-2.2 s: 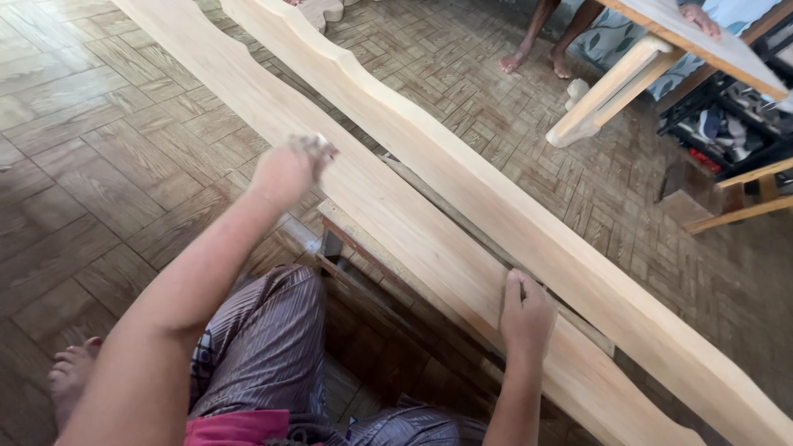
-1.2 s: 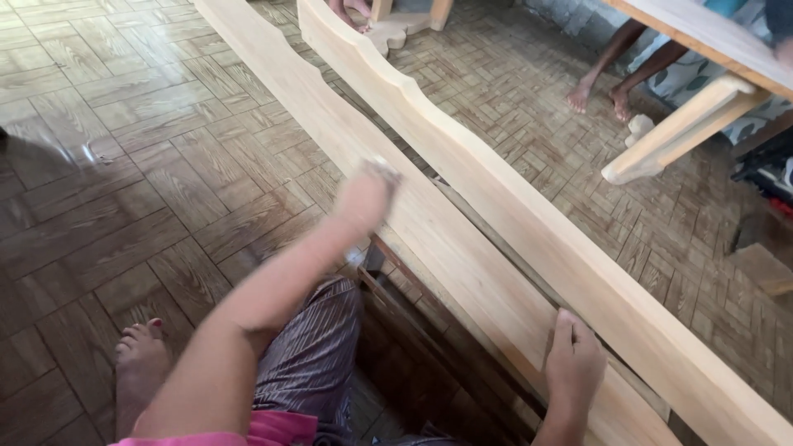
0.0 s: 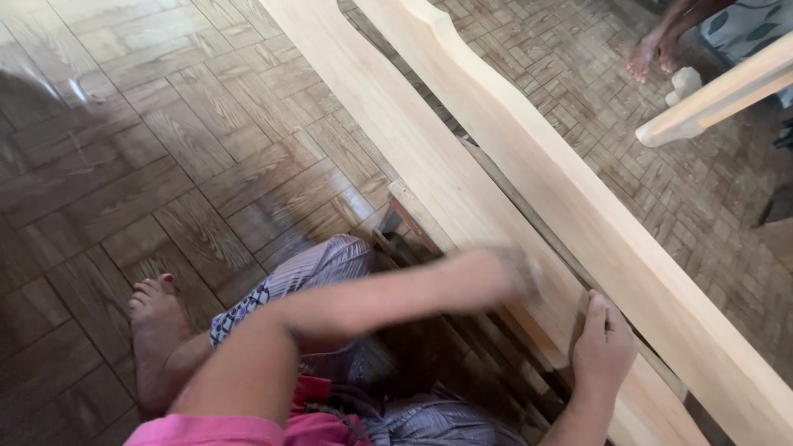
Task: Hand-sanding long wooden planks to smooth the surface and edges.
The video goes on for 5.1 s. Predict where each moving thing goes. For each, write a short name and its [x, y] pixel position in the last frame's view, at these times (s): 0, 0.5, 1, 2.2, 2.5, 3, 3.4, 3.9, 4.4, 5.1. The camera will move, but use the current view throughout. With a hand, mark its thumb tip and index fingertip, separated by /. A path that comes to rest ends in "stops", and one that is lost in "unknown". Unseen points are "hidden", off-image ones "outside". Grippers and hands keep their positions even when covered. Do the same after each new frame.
folded reddish-brown sandpaper: [528, 271] [516, 218] [428, 110] [378, 85] [356, 70] [334, 52] [334, 47] [352, 61] [363, 78] [409, 137]
left hand: [517, 287]/[531, 291] [517, 243]/[520, 244] [424, 116]/[445, 126] [387, 101]/[391, 91] [372, 85]/[368, 74] [347, 62]/[338, 38] [335, 67]/[333, 28] [358, 87]/[342, 44] [364, 113]/[354, 63] [425, 129]/[398, 107]
right hand: [601, 299]/[589, 294] [612, 301]/[588, 295] [619, 305]/[588, 299] [538, 353]/[587, 297] [552, 361]/[607, 305] [552, 365]/[606, 306] [554, 367]/[607, 303] [582, 403]/[642, 336] [597, 435]/[655, 362] [523, 320]/[552, 285]

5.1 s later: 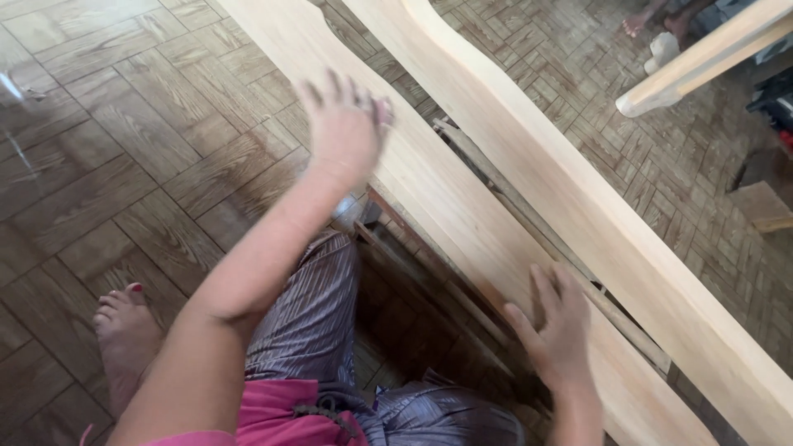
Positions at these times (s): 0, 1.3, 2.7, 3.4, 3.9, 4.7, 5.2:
folded reddish-brown sandpaper: [382, 120] [500, 231] [488, 251] [530, 245] [534, 260] [440, 183] [511, 263]
left hand: [398, 112]/[368, 87] [500, 247]/[496, 252] [491, 269]/[504, 251] [402, 73]/[380, 61] [395, 79]/[379, 87] [389, 74]/[382, 82] [384, 73]/[383, 80]
right hand: [506, 307]/[535, 268] [573, 283]/[549, 263] [511, 267]/[531, 240] [537, 257]/[544, 225] [537, 271]/[532, 233] [429, 188]/[428, 171] [500, 266]/[496, 249]

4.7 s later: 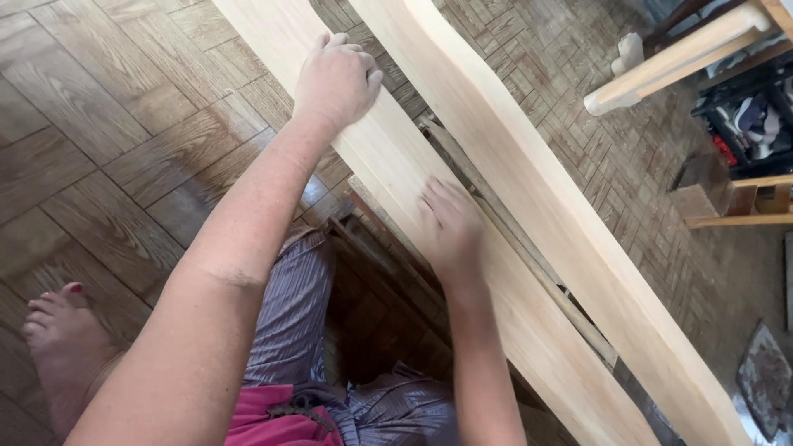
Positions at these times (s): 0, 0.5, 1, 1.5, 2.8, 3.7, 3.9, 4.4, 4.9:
folded reddish-brown sandpaper: [434, 198] [498, 281] [403, 148] [518, 299] [564, 359] [483, 234] [569, 345] [481, 240] [457, 200]
left hand: [383, 71]/[373, 77] [377, 70]/[375, 76] [379, 71]/[373, 83] [379, 72]/[374, 81] [379, 74]/[373, 84] [376, 70]/[369, 107] [379, 72]/[373, 88] stops
right hand: [422, 203]/[422, 185] [487, 283]/[484, 266] [395, 157]/[389, 139] [505, 309]/[503, 287] [554, 371]/[553, 345] [470, 242]/[467, 223] [563, 356]/[560, 336] [471, 251]/[467, 235] [450, 208]/[441, 194]

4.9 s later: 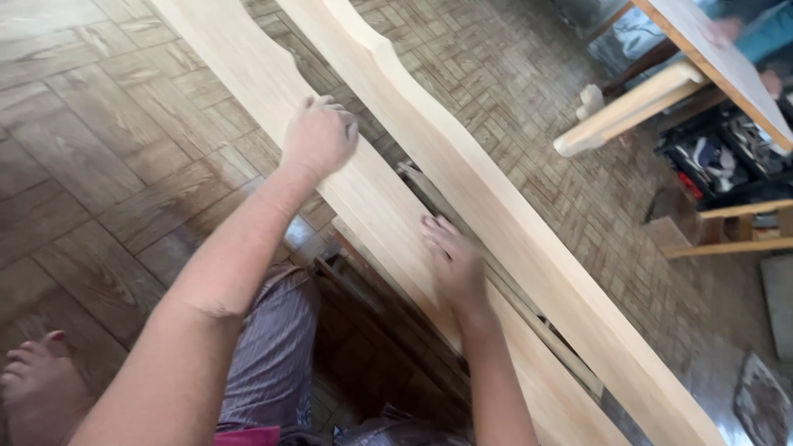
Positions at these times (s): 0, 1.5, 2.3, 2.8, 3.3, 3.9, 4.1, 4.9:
folded reddish-brown sandpaper: [435, 233] [498, 330] [415, 232] [377, 212] [428, 287] [353, 176] [387, 219] [375, 171]
left hand: [357, 130]/[355, 134] [353, 119]/[351, 138] [361, 111]/[354, 121] [370, 112]/[353, 137] [367, 113]/[348, 146] [368, 112]/[348, 140] [370, 111]/[347, 147] [369, 113]/[348, 147]
right hand: [429, 240]/[420, 228] [491, 346]/[488, 324] [413, 245]/[401, 231] [377, 230]/[357, 221] [427, 314]/[411, 294] [351, 193]/[338, 176] [384, 232]/[371, 219] [376, 190]/[362, 174]

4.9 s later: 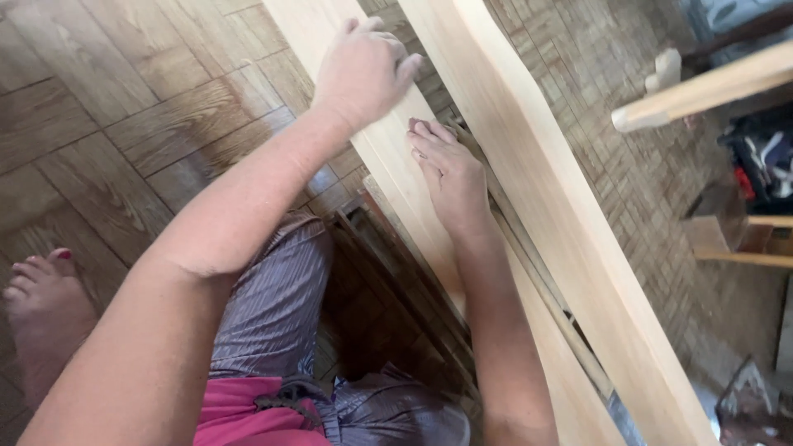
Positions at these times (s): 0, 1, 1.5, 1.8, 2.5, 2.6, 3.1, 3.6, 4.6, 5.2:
folded reddish-brown sandpaper: [423, 133] [413, 110] [471, 238] [424, 129] [445, 140] [425, 105] [476, 233] [424, 119] [429, 104] [500, 216]
left hand: [427, 57]/[394, 97] [426, 57]/[398, 79] [438, 89]/[425, 86] [439, 91]/[436, 84] [395, 20]/[414, 30] [407, 23]/[397, 67] [412, 64]/[414, 63] [411, 64]/[414, 61] [406, 60]/[415, 60] [405, 59]/[414, 60]
right hand: [419, 156]/[406, 135] [415, 130]/[399, 113] [468, 261]/[457, 243] [420, 145]/[406, 139] [438, 161]/[433, 137] [430, 126]/[413, 108] [476, 259]/[463, 241] [427, 140]/[410, 124] [433, 121]/[422, 103] [502, 224]/[494, 212]

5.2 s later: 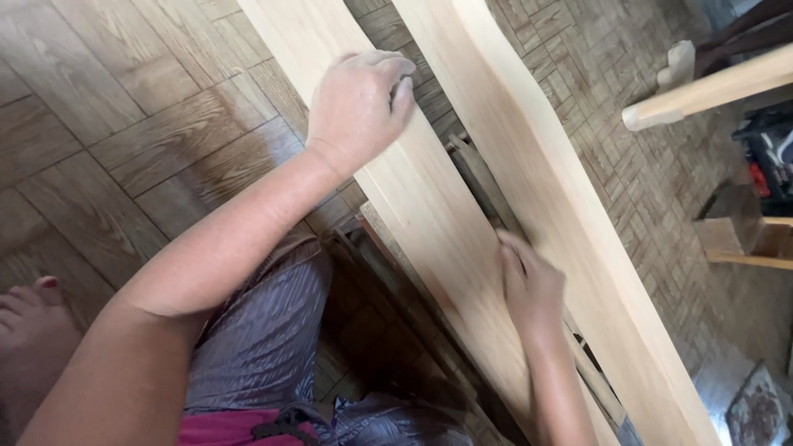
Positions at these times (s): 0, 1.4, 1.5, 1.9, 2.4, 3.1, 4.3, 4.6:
folded reddish-brown sandpaper: [506, 240] [519, 279] [494, 242] [530, 289] [444, 128] [520, 320] [398, 118] [506, 300]
left hand: [402, 77]/[412, 76] [401, 101]/[418, 115] [453, 159]/[470, 140] [551, 289]/[552, 280] [417, 125]/[426, 153] [529, 365]/[531, 356] [417, 133]/[409, 120] [491, 330]/[510, 328]
right hand: [508, 250]/[499, 235] [516, 293]/[517, 273] [502, 265]/[495, 246] [544, 286]/[533, 283] [560, 356]/[558, 335] [559, 351]/[551, 328] [565, 362]/[555, 337] [565, 361]/[557, 336]

